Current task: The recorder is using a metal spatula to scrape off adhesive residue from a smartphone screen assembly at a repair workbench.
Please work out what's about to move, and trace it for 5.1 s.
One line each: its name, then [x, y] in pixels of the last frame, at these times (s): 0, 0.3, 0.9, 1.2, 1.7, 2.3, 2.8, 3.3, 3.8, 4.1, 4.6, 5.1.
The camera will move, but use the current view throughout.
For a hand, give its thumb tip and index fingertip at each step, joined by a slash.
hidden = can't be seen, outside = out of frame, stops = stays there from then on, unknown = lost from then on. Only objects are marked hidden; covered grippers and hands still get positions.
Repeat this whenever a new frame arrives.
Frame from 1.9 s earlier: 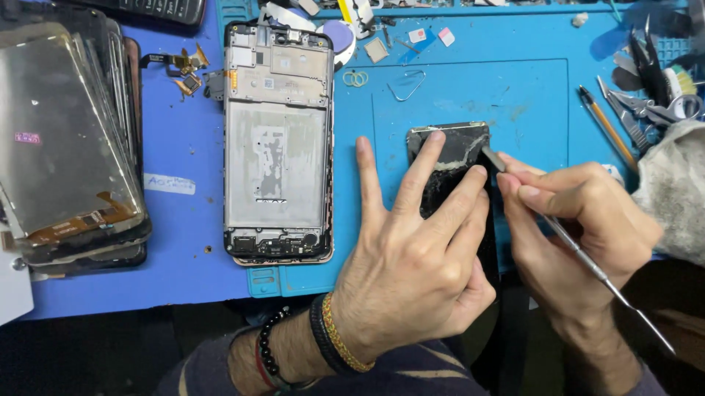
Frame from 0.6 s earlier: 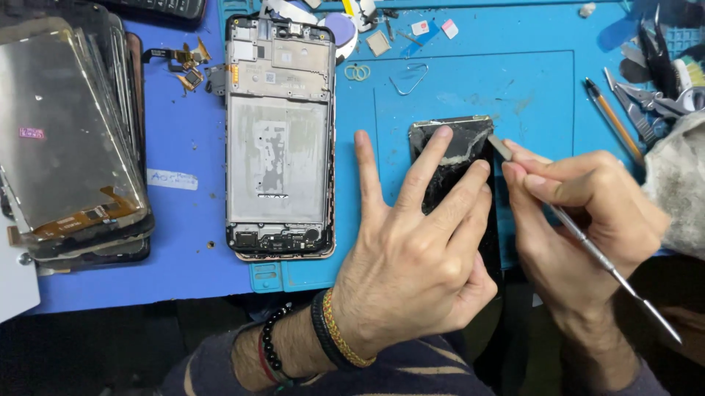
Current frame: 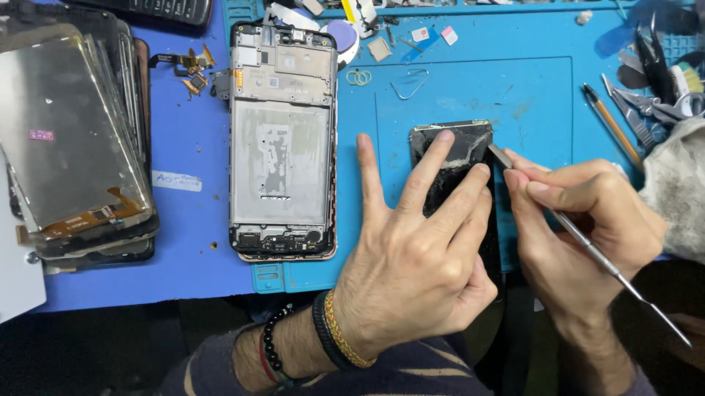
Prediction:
double-ended metal spatula: [588, 245] [584, 243] [594, 243] [595, 236] [597, 239] [597, 230] [604, 229] [608, 227] [606, 223] [610, 226] stops
right hand: [511, 168]/[542, 202] [513, 169]/[540, 197] [516, 167]/[545, 200] [514, 159]/[544, 193] [517, 169]/[543, 197] [518, 163]/[548, 194] [517, 163]/[551, 196] [523, 163]/[556, 190] [515, 151]/[550, 184] [520, 160]/[557, 191] [521, 167]/[556, 194] [520, 165]/[559, 189]

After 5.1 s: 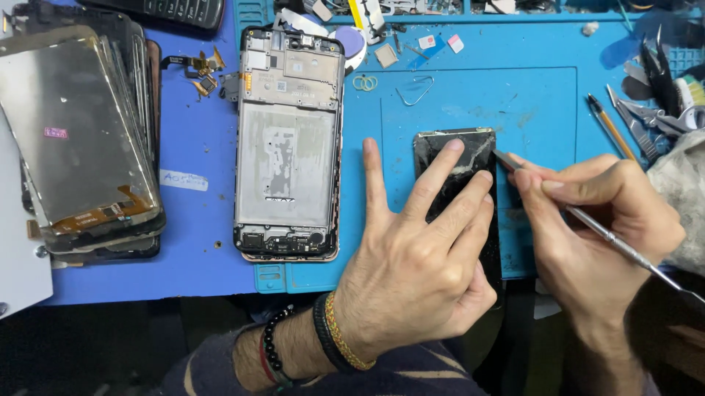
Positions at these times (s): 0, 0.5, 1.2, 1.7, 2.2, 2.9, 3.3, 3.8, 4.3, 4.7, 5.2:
double-ended metal spatula: [611, 238] [615, 238] [600, 246] [591, 233] [597, 235] [596, 244] [601, 238] [602, 245] [597, 245] [604, 233] [600, 241]
right hand: [524, 170]/[563, 194] [534, 171]/[569, 198] [517, 177]/[552, 212] [512, 162]/[542, 194] [517, 169]/[547, 197] [514, 170]/[544, 202] [513, 166]/[546, 196] [517, 180]/[549, 208] [514, 173]/[541, 195] [517, 157]/[547, 188] [514, 170]/[543, 201]

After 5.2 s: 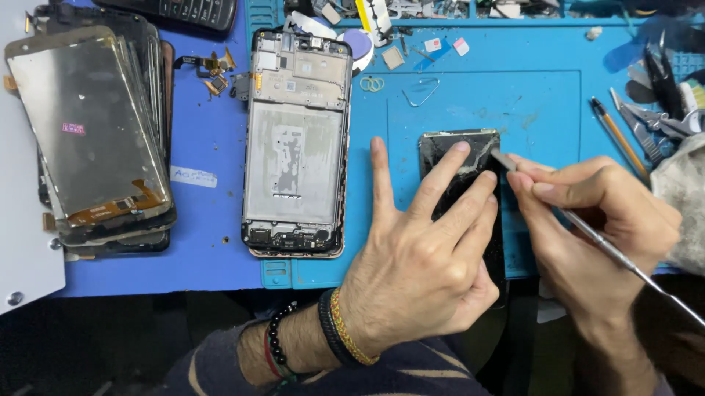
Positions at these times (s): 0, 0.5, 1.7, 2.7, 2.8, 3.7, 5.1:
double-ended metal spatula: [603, 241] [608, 233] [601, 230] [606, 241] [598, 233] [584, 239] [584, 250]
right hand: [518, 171]/[546, 202] [522, 168]/[559, 196] [519, 160]/[550, 194] [522, 174]/[555, 198] [515, 161]/[548, 191] [510, 156]/[537, 184] [510, 167]/[536, 194]

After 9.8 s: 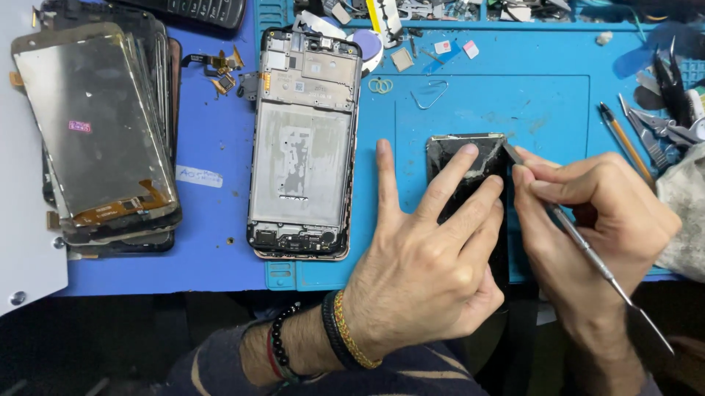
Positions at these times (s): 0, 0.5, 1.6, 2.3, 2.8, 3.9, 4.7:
double-ended metal spatula: [587, 250] [589, 257] [586, 241] [582, 237] [589, 259] [571, 251] [594, 241]
left hand: [483, 274]/[491, 208] [483, 274]/[490, 205] [481, 266]/[492, 203] [480, 255]/[489, 202] [481, 264]/[495, 210] stops
right hand: [517, 165]/[547, 197] [517, 173]/[546, 204] [518, 161]/[548, 192] [515, 170]/[537, 186] [521, 178]/[548, 198] [517, 173]/[543, 188] [518, 169]/[546, 192]

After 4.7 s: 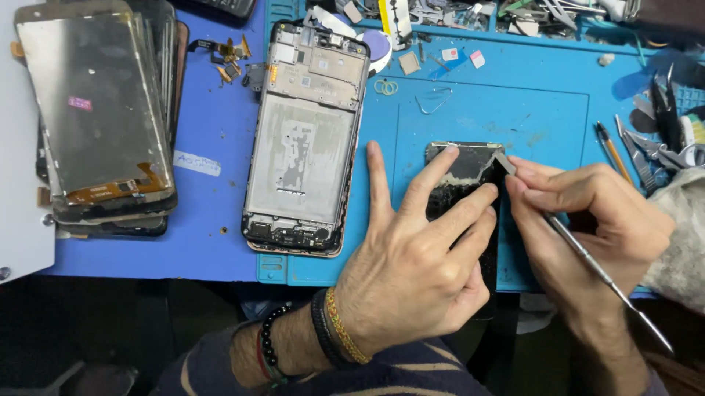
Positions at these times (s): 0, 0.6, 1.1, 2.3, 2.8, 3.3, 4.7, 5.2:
right hand: [513, 178]/[538, 202] [507, 188]/[525, 189] [508, 187]/[531, 192] [513, 192]/[531, 193] [512, 197]/[531, 198] [512, 200]/[530, 198] [509, 183]/[528, 186] [510, 187]/[541, 193]

